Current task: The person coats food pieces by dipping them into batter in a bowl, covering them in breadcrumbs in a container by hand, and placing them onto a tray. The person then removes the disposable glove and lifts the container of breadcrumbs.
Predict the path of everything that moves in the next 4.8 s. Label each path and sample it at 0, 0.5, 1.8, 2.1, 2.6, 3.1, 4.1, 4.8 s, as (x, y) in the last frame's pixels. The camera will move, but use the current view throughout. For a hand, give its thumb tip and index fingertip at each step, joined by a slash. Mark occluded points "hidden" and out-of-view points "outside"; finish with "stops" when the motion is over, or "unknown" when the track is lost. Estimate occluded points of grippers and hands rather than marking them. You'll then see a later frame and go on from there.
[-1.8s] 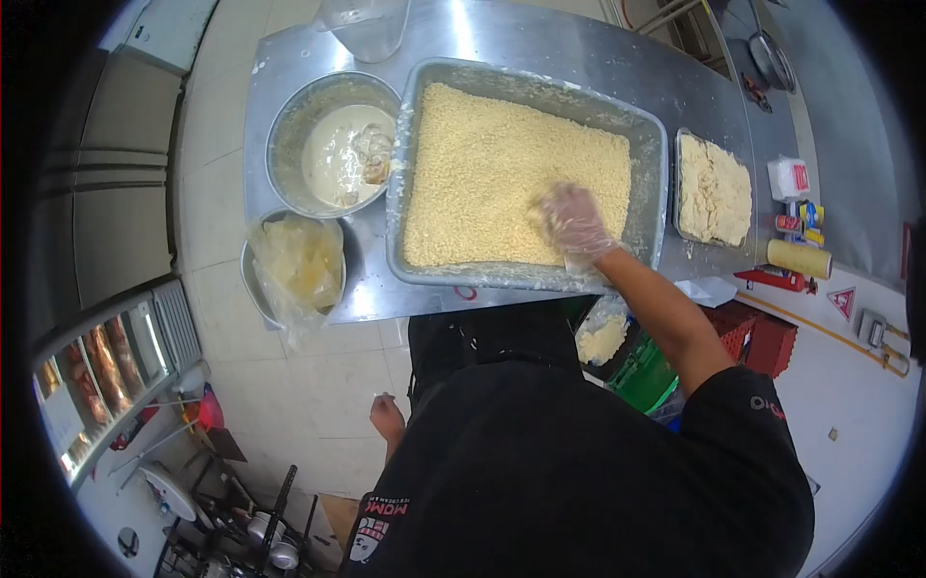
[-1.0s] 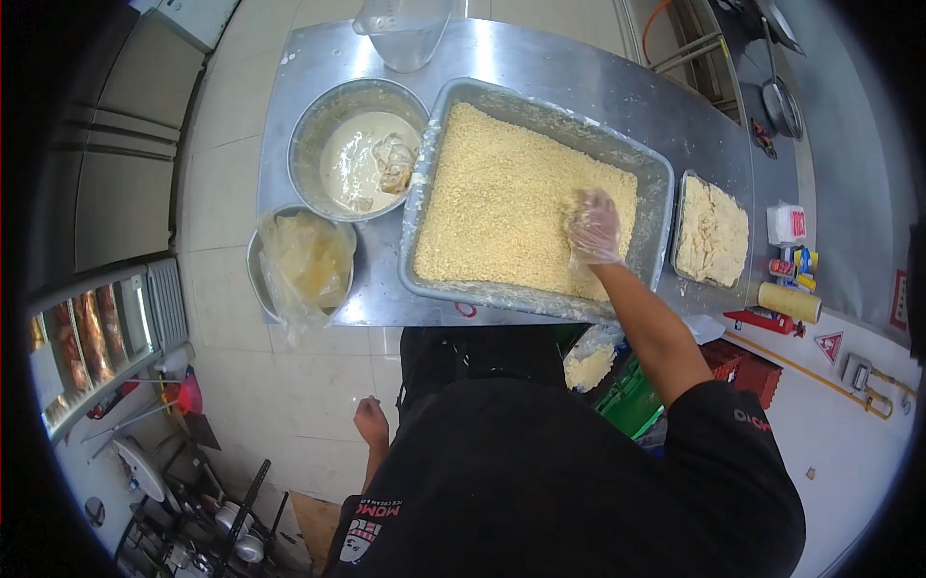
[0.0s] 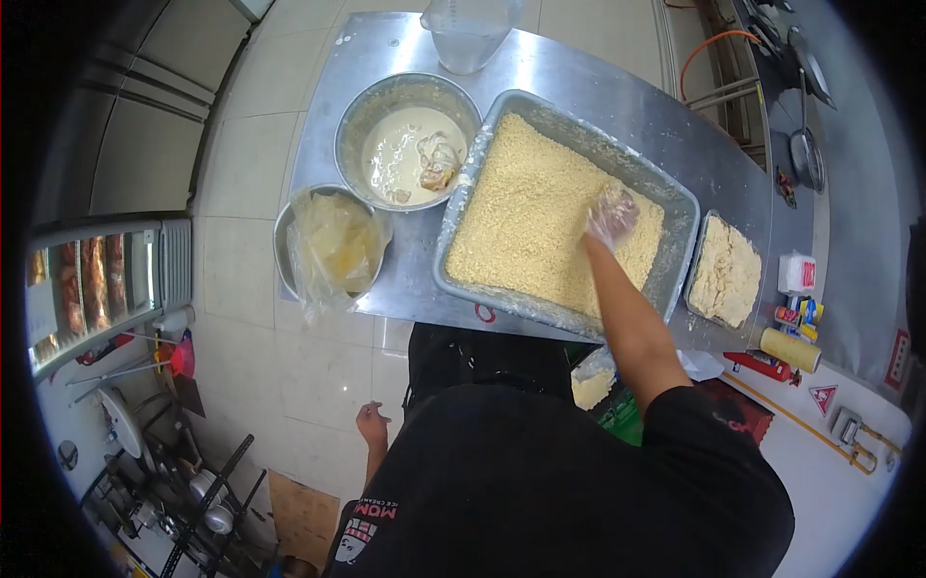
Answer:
left hand: (373, 402)/(380, 405) (377, 409)/(384, 411) (403, 373)/(407, 374) (395, 398)/(398, 395) (382, 376)/(383, 368) (394, 355)/(397, 352) (388, 422)/(384, 409) (395, 382)/(392, 369)
right hand: (614, 199)/(625, 198) (522, 248)/(526, 227) (589, 229)/(602, 222) (519, 242)/(530, 230) (636, 265)/(631, 258) (669, 406)/(661, 416) (527, 238)/(531, 234) (707, 360)/(704, 356)

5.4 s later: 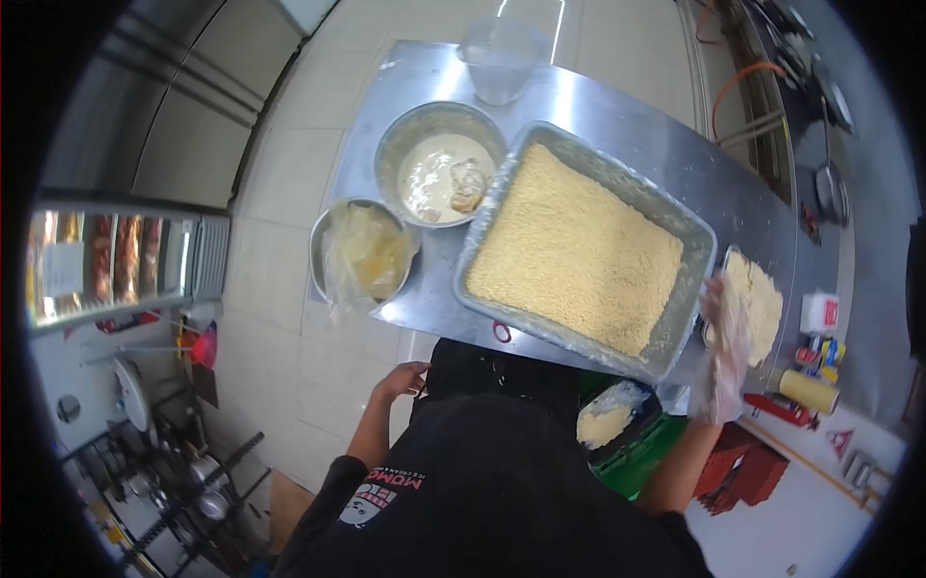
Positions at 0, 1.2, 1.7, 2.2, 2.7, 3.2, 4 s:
battered chicken piece: (467, 185) (443, 159) (431, 144) (426, 181) (419, 173) (434, 186) (439, 160)
left hand: (423, 370)/(429, 369) (417, 415)/(429, 412) (427, 416)/(439, 414) (426, 414)/(438, 413) (427, 418)/(439, 416) (425, 419)/(437, 417) (427, 410)/(439, 406)
right hand: (721, 314)/(719, 290) (460, 161)/(456, 152) (448, 144)/(444, 141) (460, 153)/(459, 149) (428, 175)/(434, 164) (426, 173)/(434, 169) (450, 153)/(446, 146)

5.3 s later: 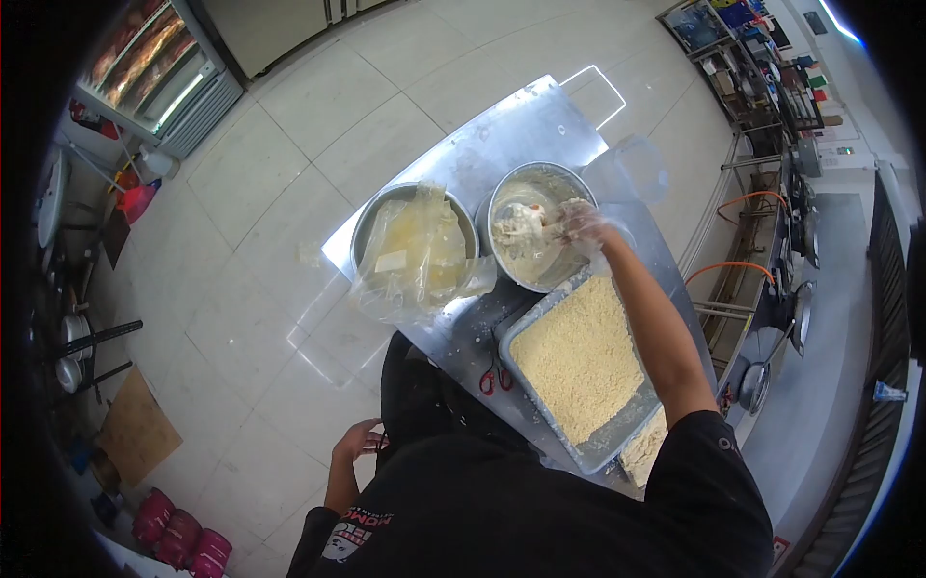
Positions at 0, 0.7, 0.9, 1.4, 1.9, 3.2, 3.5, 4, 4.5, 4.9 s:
battered chicken piece: (519, 224) (532, 226) (536, 227) (546, 229) (532, 215) (521, 221) (536, 214) (528, 216) (544, 213) (524, 220)
left hand: (374, 422)/(384, 423) (363, 425)/(370, 424) (358, 428)/(366, 429) (336, 398)/(339, 395) (281, 387)/(289, 398) (338, 412)/(347, 411) (338, 420)/(345, 420) (349, 425)/(357, 425) (346, 422)/(354, 421) (349, 417)/(358, 418)
right hand: (559, 231)/(553, 222) (505, 211)/(506, 209) (520, 220)/(520, 207) (531, 199)/(534, 188) (552, 214)/(552, 200) (550, 227)/(544, 221) (559, 194)/(562, 193) (521, 255)/(521, 250) (564, 229)/(556, 219) (555, 226)/(554, 222)

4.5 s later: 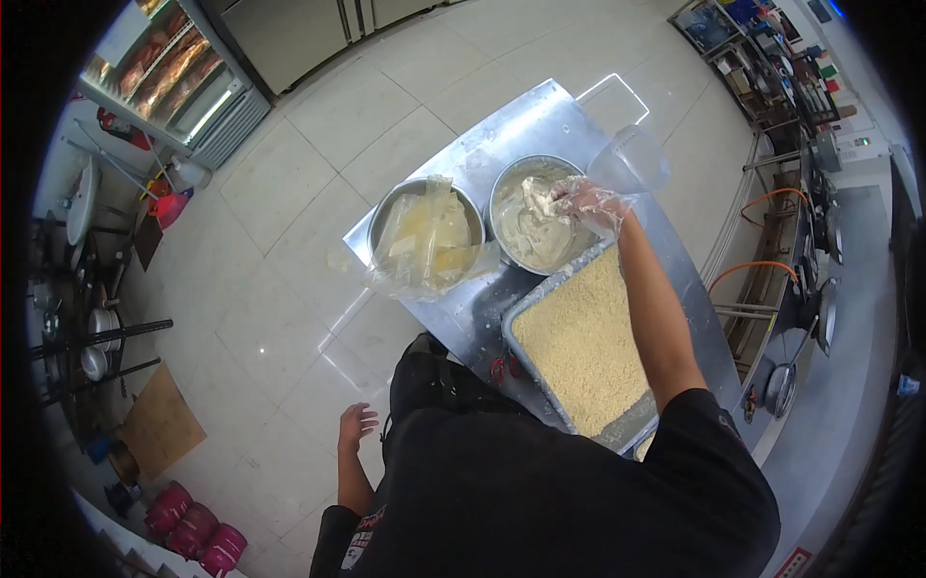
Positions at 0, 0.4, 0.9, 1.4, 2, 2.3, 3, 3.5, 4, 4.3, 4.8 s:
battered chicken piece: (541, 199) (532, 215) (566, 205) (529, 212) (538, 213) (533, 193) (528, 203) (529, 207) (550, 219) (537, 221) (532, 217)
left hand: (360, 405)/(368, 406) (364, 401)/(373, 403) (365, 382)/(372, 384) (363, 397)/(372, 398) (362, 383)/(370, 386) (361, 385)/(369, 388) (372, 408)/(380, 410) (369, 398)/(377, 401) (369, 405)/(378, 407) (364, 395)/(372, 397) (361, 400)/(368, 401)
right hand: (561, 213)/(553, 205) (562, 219)/(561, 216) (589, 192)/(592, 190) (526, 237)/(523, 228) (562, 206)/(564, 204) (540, 209)/(544, 205) (531, 194)/(534, 194) (514, 203)/(516, 198) (570, 191)/(574, 190) (553, 235)/(554, 233) (558, 240)/(557, 237)

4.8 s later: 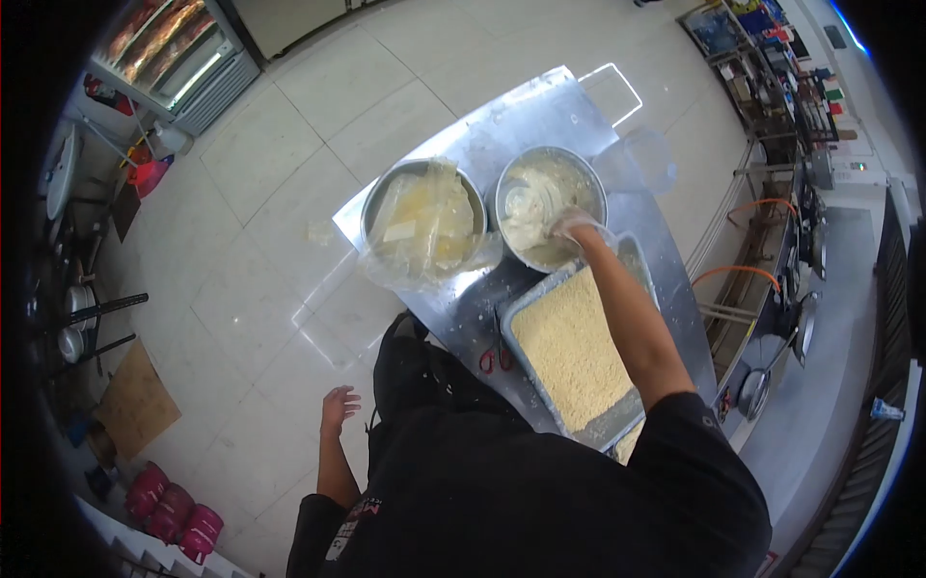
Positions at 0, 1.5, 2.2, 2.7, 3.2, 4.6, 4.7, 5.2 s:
battered chicken piece: (532, 207) (540, 204) (544, 211) (548, 219) (550, 212) (535, 206) (534, 203) (559, 211)
right hand: (558, 233)/(557, 230) (567, 211)/(569, 208) unknown

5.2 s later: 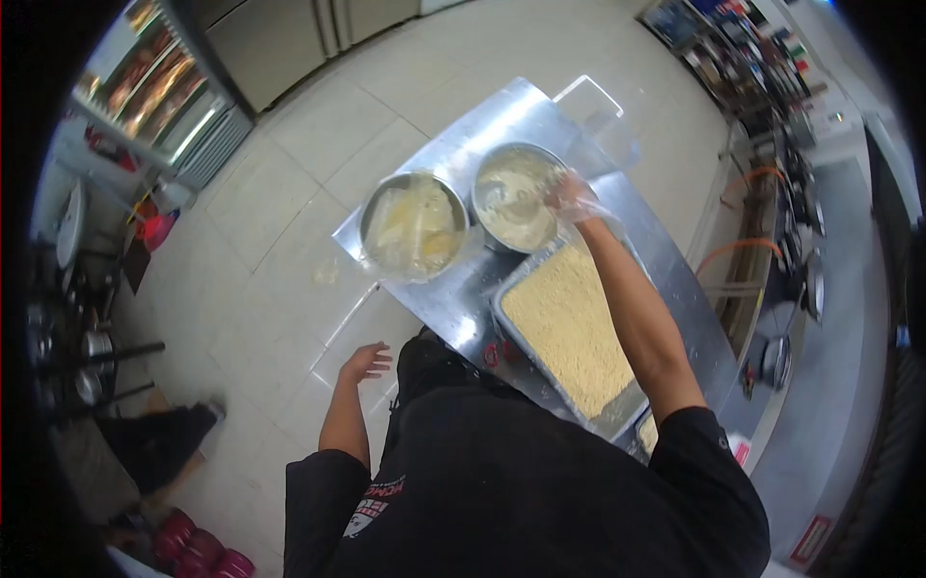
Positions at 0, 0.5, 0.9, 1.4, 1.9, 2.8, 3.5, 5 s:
battered chicken piece: (532, 199) (658, 236) (601, 353) (555, 341) (555, 341) hidden hidden (579, 343)
left hand: (383, 343)/(389, 349) (379, 366)/(380, 372) (400, 357)/(401, 359) (403, 354)/(401, 355) (541, 346)/(537, 355) stops
right hand: (546, 194)/(547, 187) (696, 243)/(694, 232) (628, 339)/(632, 339) (612, 343)/(615, 345) (612, 346)/(582, 357) (586, 261)/(589, 251) (605, 294)/(609, 297) (602, 354)/(599, 346)

